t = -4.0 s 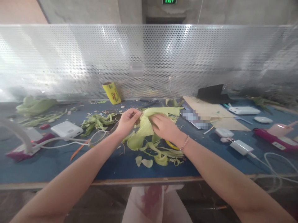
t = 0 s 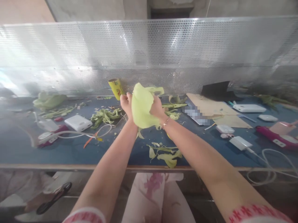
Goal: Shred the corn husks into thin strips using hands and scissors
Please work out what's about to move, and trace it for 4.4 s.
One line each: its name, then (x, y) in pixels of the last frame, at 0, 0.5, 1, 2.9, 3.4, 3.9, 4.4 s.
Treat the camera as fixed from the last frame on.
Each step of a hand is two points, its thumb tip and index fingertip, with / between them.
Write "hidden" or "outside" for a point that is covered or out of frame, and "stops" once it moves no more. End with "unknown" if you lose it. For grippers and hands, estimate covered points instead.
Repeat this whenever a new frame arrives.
broad pale green corn husk: (143, 107) (153, 98) (140, 121) (156, 115) (155, 128) (141, 105) (137, 98)

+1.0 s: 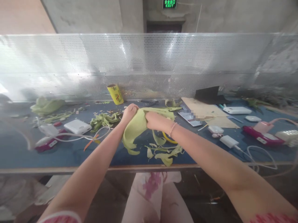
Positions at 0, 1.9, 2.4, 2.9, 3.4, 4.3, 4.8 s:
broad pale green corn husk: (138, 124) (153, 118) (152, 129) (139, 108) (136, 103) (160, 103) (198, 122)
left hand: (134, 107)/(139, 110) (145, 105)/(138, 106) (145, 115)/(137, 114) (156, 116)/(149, 120) (156, 114)/(151, 118) (138, 132)/(143, 124) (137, 90)/(133, 89)

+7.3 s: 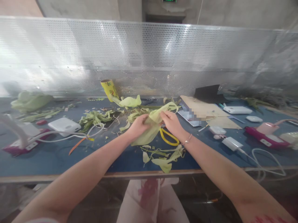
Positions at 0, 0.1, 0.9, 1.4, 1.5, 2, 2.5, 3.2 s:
broad pale green corn husk: (149, 130) (149, 129) (148, 127) (140, 119) (140, 121) (136, 119) (152, 131) (142, 124)
narrow corn husk leaf: (167, 109) (171, 105) (183, 101) (194, 98) (183, 101) hidden hidden hidden
left hand: (156, 126)/(155, 118) (155, 126)/(155, 119) (144, 127)/(151, 123) (139, 119)/(144, 110) (139, 120)/(145, 109) (141, 114)/(141, 113) (154, 124)/(158, 128) (142, 116)/(143, 114)
right hand: (159, 112)/(157, 116) (164, 108)/(161, 112) (190, 100)/(188, 100) (198, 98)/(195, 98) (181, 104)/(179, 101) (159, 118)/(156, 118) (154, 117)/(156, 115) (159, 129)/(156, 120)

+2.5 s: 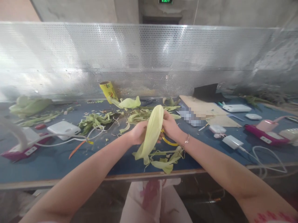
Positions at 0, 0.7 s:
broad pale green corn husk: (152, 132) (142, 125)
left hand: (154, 124)/(158, 128) (142, 117)/(143, 115)
right hand: (154, 118)/(155, 115) (159, 130)/(155, 121)

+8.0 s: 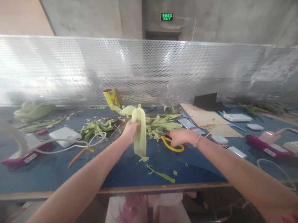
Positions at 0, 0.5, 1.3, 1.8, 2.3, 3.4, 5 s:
broad pale green corn husk: hidden (139, 133) (140, 129) (138, 130) (118, 116) (122, 118) (143, 140)
scissors with red and yellow handles: (170, 141) (180, 120) (186, 120) (174, 125) (170, 141) stops
ball of brown twine: hidden hidden hidden (162, 120) (162, 120) (189, 43) (160, 122)
right hand: (174, 144)/(177, 144) (176, 124)/(174, 124) (183, 122)/(177, 121) (167, 128)/(170, 123) (168, 126)/(167, 127) (183, 43)/(184, 39) (172, 140)/(172, 137)

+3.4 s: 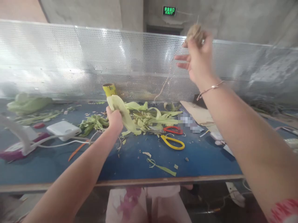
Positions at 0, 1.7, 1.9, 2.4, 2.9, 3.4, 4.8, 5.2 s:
broad pale green corn husk: (122, 113) (143, 135) (153, 141) (147, 134) (142, 131) (140, 129) (141, 134) (139, 132)
scissors with red and yellow handles: (171, 136) (169, 137) (172, 138) (180, 127) (188, 118) (164, 128) (173, 131) (173, 131)
ball of brown twine: (196, 35) (161, 118) stops
left hand: (120, 113)/(115, 106) (150, 124)/(149, 120) (156, 138)/(162, 135) (147, 131)/(150, 129) (146, 122)/(146, 122) (140, 115)/(141, 114) (148, 120)/(146, 122) (147, 120)/(145, 122)
right hand: (190, 36)/(191, 32) (172, 136)/(172, 133) (173, 138)/(173, 134) (186, 124)/(185, 125) (183, 116)/(183, 118) (165, 135)/(164, 126) (168, 132)/(172, 136) (169, 133)/(172, 137)

